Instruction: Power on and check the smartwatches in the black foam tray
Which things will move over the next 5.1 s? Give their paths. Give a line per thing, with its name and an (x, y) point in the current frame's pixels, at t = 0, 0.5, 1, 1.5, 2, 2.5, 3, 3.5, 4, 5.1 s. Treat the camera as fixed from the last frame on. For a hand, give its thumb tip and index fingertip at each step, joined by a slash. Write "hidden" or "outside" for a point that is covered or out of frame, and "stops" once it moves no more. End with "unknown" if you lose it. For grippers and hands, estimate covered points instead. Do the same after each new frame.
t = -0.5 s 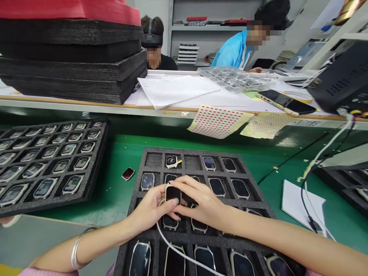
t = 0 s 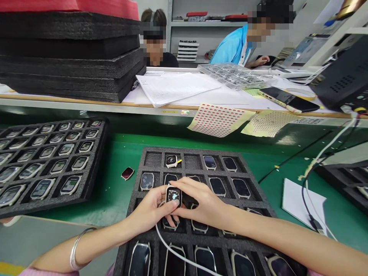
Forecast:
black charging dock with white cable: hidden hidden hidden (175, 193) (196, 185) hidden hidden hidden hidden (196, 193)
silver smartwatch: (174, 196) (175, 198) (174, 198) (195, 161) stops
silver smartwatch: (209, 162) (209, 162) (209, 162) (213, 162) (216, 162) (198, 186) (198, 194) (198, 196) (197, 195) (220, 160)
left hand: (184, 200)/(182, 200) (183, 201)/(181, 200) (183, 200)/(182, 198) (187, 208)/(183, 198) (211, 201)/(205, 188) (208, 198)/(205, 185) (211, 198)/(205, 197) (208, 199)/(203, 196) (206, 198)/(203, 193) (207, 208)/(201, 198)
right hand: (174, 209)/(168, 185) (176, 208)/(169, 186) (175, 207)/(170, 187) (199, 166)/(194, 152) (214, 168)/(208, 157) (198, 196)/(191, 180) (197, 202)/(190, 184) (199, 208)/(191, 184) (198, 209)/(190, 184) (217, 166)/(214, 153)

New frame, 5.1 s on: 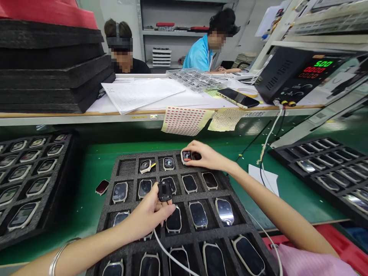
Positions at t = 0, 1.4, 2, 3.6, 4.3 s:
black charging dock with white cable: (165, 191) (172, 187) hidden hidden hidden
silver smartwatch: hidden (183, 178) (170, 191) (174, 194) (177, 201)
left hand: (175, 203)/(171, 195) (185, 208)/(180, 190) (182, 194)/(178, 194) (179, 195)/(181, 183) (182, 204)/(185, 194)
right hand: (185, 162)/(182, 150) (185, 185)/(181, 167) (172, 203)/(164, 182) (175, 202)/(169, 185) (183, 213)/(171, 194)

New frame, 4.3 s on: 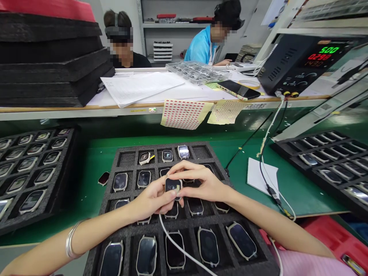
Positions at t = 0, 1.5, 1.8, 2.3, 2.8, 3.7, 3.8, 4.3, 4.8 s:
silver smartwatch: (173, 186) (202, 152) stops
silver smartwatch: (208, 169) (211, 169) (179, 185) (172, 186) (173, 188) (175, 191) (176, 191) stops
left hand: (178, 190)/(182, 183) (184, 198)/(184, 185) (185, 207)/(184, 182) (182, 191)/(180, 190) (183, 194)/(182, 190) (183, 197)/(183, 193) (185, 198)/(182, 193) (185, 199)/(184, 193) (186, 201)/(185, 193)
right hand: (179, 199)/(167, 181) (211, 178)/(206, 167) (182, 195)/(177, 177) (175, 194)/(168, 179) (173, 199)/(168, 178) (176, 200)/(171, 182) (176, 202)/(171, 183) (177, 202)/(175, 183) (180, 201)/(175, 183)

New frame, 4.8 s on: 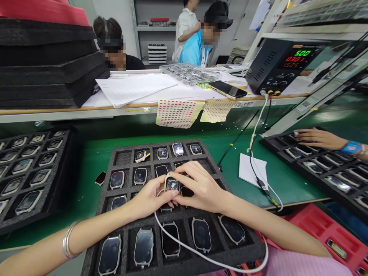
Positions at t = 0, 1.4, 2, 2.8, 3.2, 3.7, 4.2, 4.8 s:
silver smartwatch: (172, 185) (201, 166) stops
silver smartwatch: hidden (157, 181) (154, 186) (154, 188) (154, 189) (154, 189) (179, 167) (176, 167)
silver smartwatch: (162, 171) (162, 171) (162, 171) (162, 171) (162, 171) (162, 171) (162, 171) (150, 180)
left hand: (180, 192)/(180, 186) (163, 196)/(167, 183) (165, 191)/(165, 188) (165, 193)/(164, 192) (164, 194)/(164, 192) (165, 195)/(166, 191) (151, 195)/(150, 190) (148, 202)/(149, 183)
right hand: (174, 192)/(170, 176) (163, 190)/(153, 177) (160, 194)/(151, 181) (157, 199)/(151, 181) (157, 199)/(152, 183) (158, 198)/(152, 181) (180, 171)/(174, 162) (153, 186)/(144, 172)

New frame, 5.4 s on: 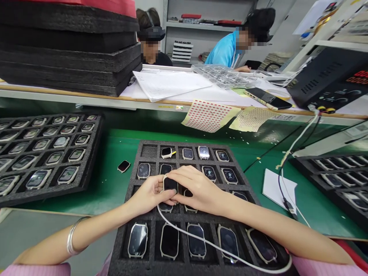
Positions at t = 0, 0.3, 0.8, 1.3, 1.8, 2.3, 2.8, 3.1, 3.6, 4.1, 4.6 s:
left hand: (180, 191)/(178, 186) (180, 192)/(178, 188) (180, 195)/(178, 188) (172, 184)/(175, 195) (174, 194)/(177, 198) (176, 189)/(173, 186) (176, 195)/(176, 192) (176, 195)/(175, 192) (180, 198)/(178, 187) (179, 197)/(179, 189) (178, 196)/(180, 191)
right hand: (172, 194)/(165, 182) (172, 197)/(166, 181) (174, 196)/(165, 179) (171, 192)/(163, 173) (175, 191)/(164, 179) (171, 198)/(164, 177) (171, 203)/(165, 183) (170, 202)/(164, 182) (177, 194)/(171, 176) (177, 194)/(167, 178) (173, 199)/(164, 179)

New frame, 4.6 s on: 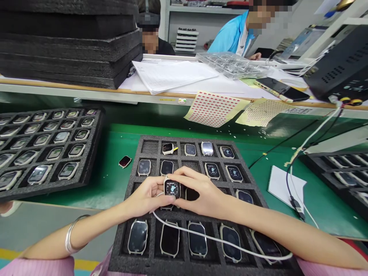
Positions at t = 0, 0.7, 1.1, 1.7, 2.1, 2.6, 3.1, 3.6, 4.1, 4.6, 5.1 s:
silver smartwatch: (172, 189) (174, 186) (176, 182) (176, 181) (175, 182) (172, 184) (170, 187) (171, 179) (170, 179) (174, 183) (191, 167)
left hand: (179, 195)/(181, 189) (181, 196)/(182, 192) (179, 197)/(182, 191) (177, 193)/(181, 192) (177, 194)/(179, 190) (178, 191)/(176, 190) (176, 195)/(176, 194) (172, 177)/(167, 197) (171, 173)/(174, 196) (179, 193)/(180, 186) (164, 192)/(164, 186)
right hand: (174, 198)/(164, 177) (175, 197)/(166, 175) (177, 192)/(169, 174) (176, 190)/(170, 175) (175, 193)/(167, 173) (172, 193)/(166, 173) (171, 202)/(163, 175) (167, 190)/(166, 175) (170, 178)/(166, 171) (175, 191)/(169, 172) (180, 172)/(175, 163)

